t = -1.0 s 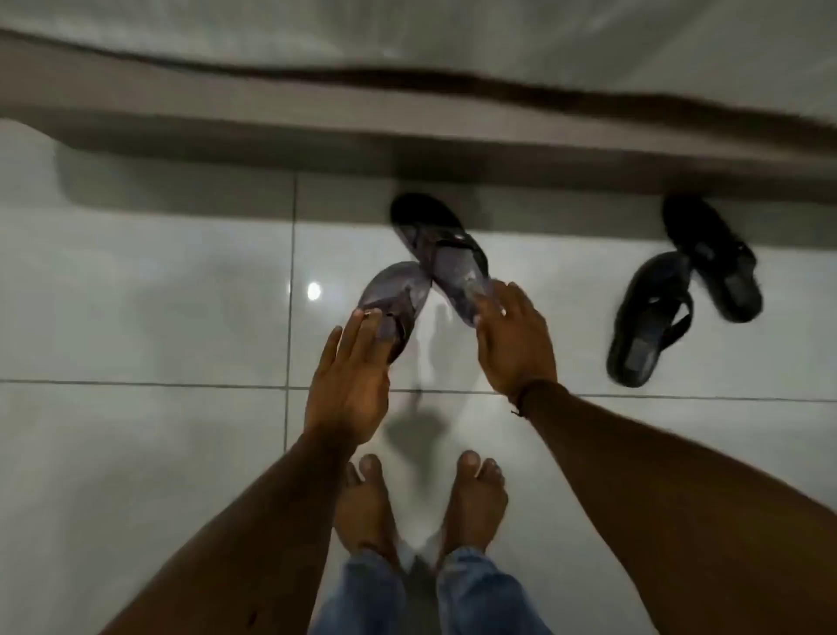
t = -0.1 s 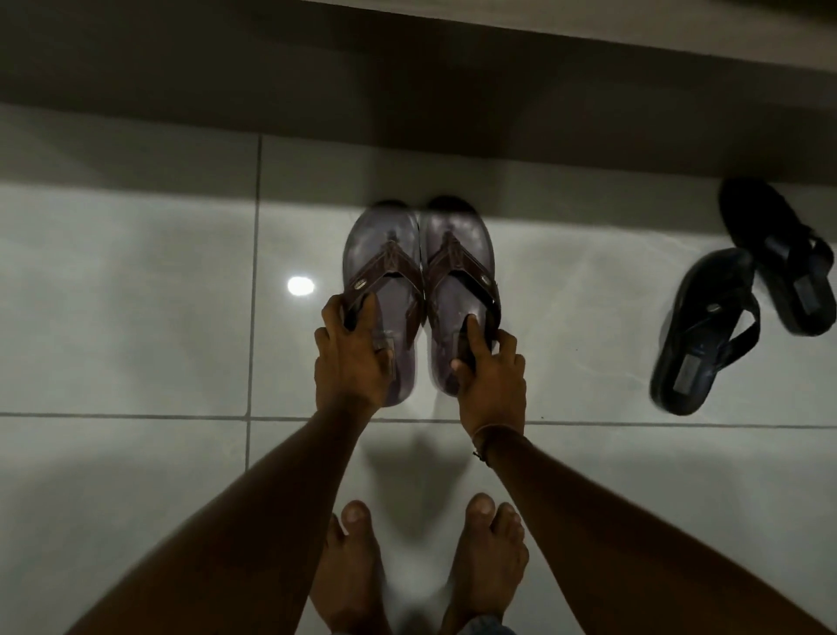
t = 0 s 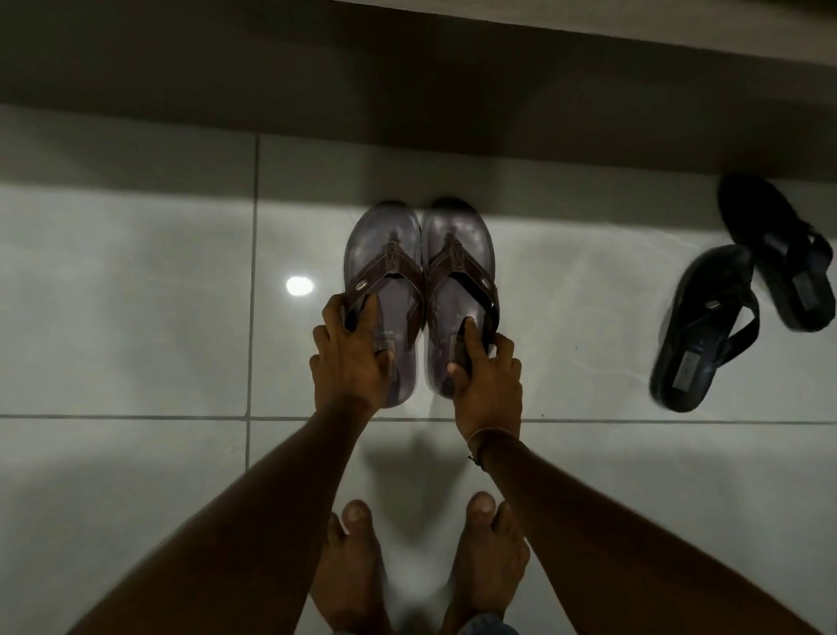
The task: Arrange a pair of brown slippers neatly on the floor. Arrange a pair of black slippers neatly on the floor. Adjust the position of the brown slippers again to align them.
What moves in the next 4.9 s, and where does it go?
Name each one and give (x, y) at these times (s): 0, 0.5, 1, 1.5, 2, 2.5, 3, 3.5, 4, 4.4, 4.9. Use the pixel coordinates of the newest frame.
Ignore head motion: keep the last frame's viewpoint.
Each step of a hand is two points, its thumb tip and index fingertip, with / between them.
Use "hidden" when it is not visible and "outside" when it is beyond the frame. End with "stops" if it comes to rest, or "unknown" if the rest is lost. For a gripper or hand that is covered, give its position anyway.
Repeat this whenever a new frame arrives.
brown right-foot slipper: (459, 297) (461, 300) (464, 301) (464, 301) (464, 301) (464, 301) (464, 301) (460, 300) (456, 312) (456, 316) (464, 318)
black left-foot slipper: (702, 327) (702, 327) (702, 327) (703, 326) (705, 304) stops
black right-foot slipper: (777, 253) (777, 253) (777, 253) (773, 252) (772, 308) stops
left hand: (394, 350)/(371, 292) (390, 350)/(377, 307) (662, 415)/(653, 370) (698, 381)/(704, 329) (723, 359)/(703, 309) (733, 365)/(715, 312) (528, 406)/(512, 382) (385, 379)/(366, 329) (380, 389)/(362, 334) (384, 389)/(362, 336) (541, 417)/(532, 389)
right hand: (454, 362)/(474, 316) (467, 376)/(488, 323) (795, 379)/(807, 348) (808, 312)/(806, 270) (772, 366)/(783, 328) (774, 367)/(785, 330) (617, 402)/(608, 369) (472, 358)/(475, 322) (466, 371)/(472, 332) (466, 378)/(470, 336) (681, 409)/(690, 378)

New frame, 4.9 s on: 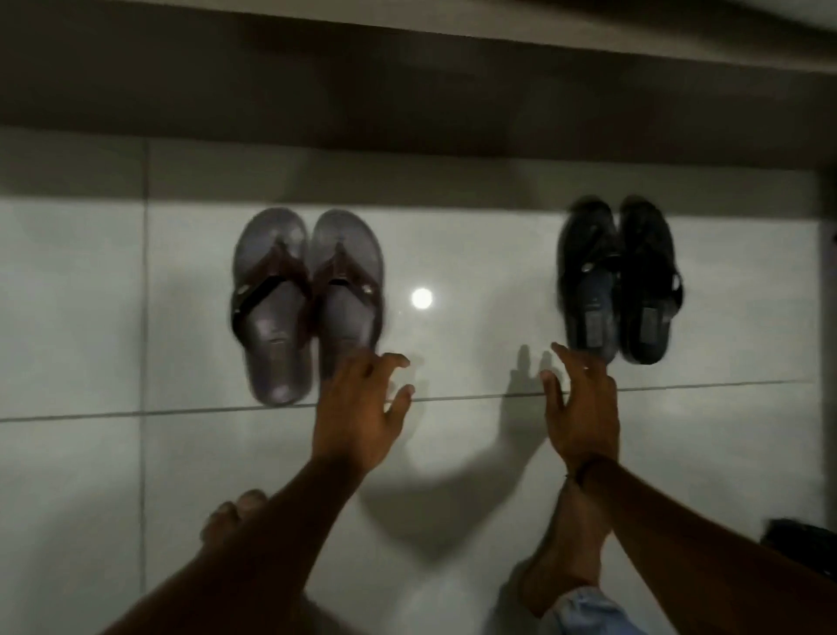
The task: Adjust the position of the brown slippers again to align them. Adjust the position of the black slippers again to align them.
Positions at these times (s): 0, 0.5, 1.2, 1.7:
black left-foot slipper: (590, 280) (589, 282) (582, 299) (591, 305)
black right-foot slipper: (647, 280) (650, 282) (641, 302) (649, 307)
left hand: (408, 388)/(402, 363) (599, 347)/(582, 304) (588, 374)/(577, 317) (608, 367)/(583, 323)
right hand: (550, 374)/(559, 346) (663, 336)/(664, 306) (648, 359)/(653, 322) (663, 360)/(669, 323)

